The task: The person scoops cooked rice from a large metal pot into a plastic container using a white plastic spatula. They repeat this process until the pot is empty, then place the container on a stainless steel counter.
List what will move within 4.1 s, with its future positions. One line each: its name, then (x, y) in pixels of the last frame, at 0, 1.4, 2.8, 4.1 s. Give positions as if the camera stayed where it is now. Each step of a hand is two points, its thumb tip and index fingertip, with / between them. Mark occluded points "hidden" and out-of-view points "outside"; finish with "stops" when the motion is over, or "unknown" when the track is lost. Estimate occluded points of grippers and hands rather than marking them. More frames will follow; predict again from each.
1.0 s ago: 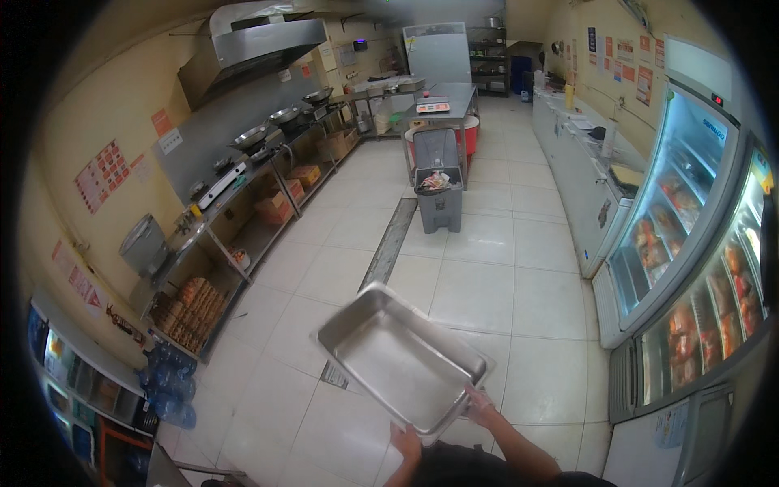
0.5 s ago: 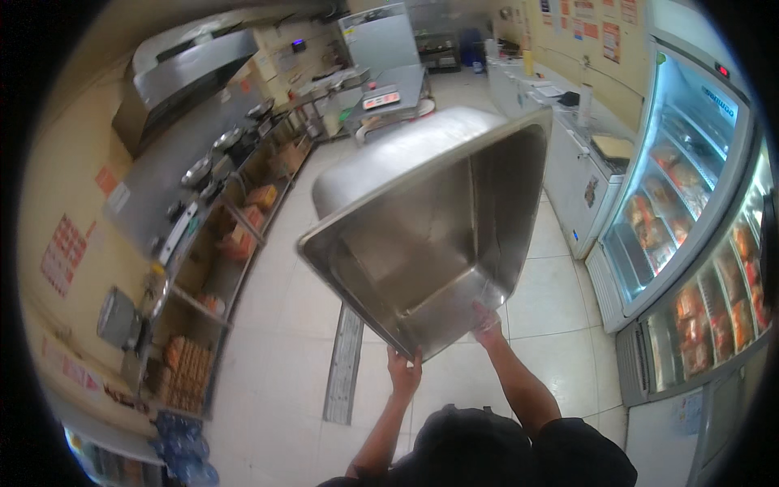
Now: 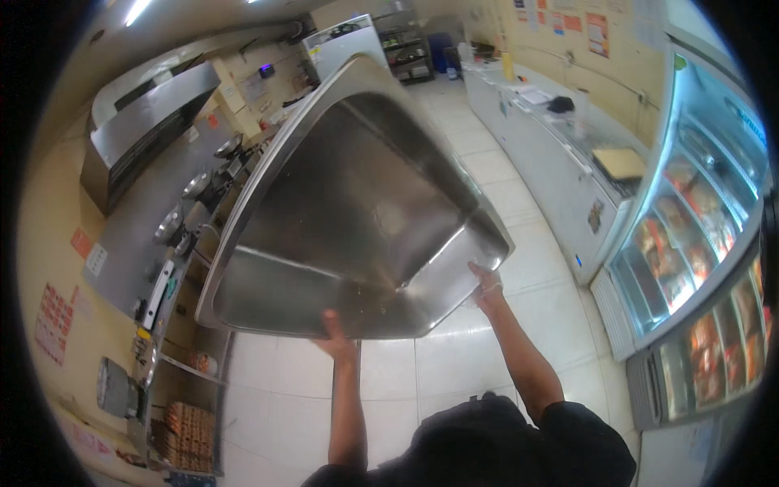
rectangular stainless steel pan: (351, 217) (257, 157) (225, 189) (290, 133)
left hand: (332, 315)/(312, 306) (233, 214)/(221, 213) (221, 212)/(215, 210) (273, 148)/(274, 149)
right hand: (469, 267)/(468, 261) (433, 272)/(441, 276) (294, 218)/(298, 225) (299, 154)/(299, 156)

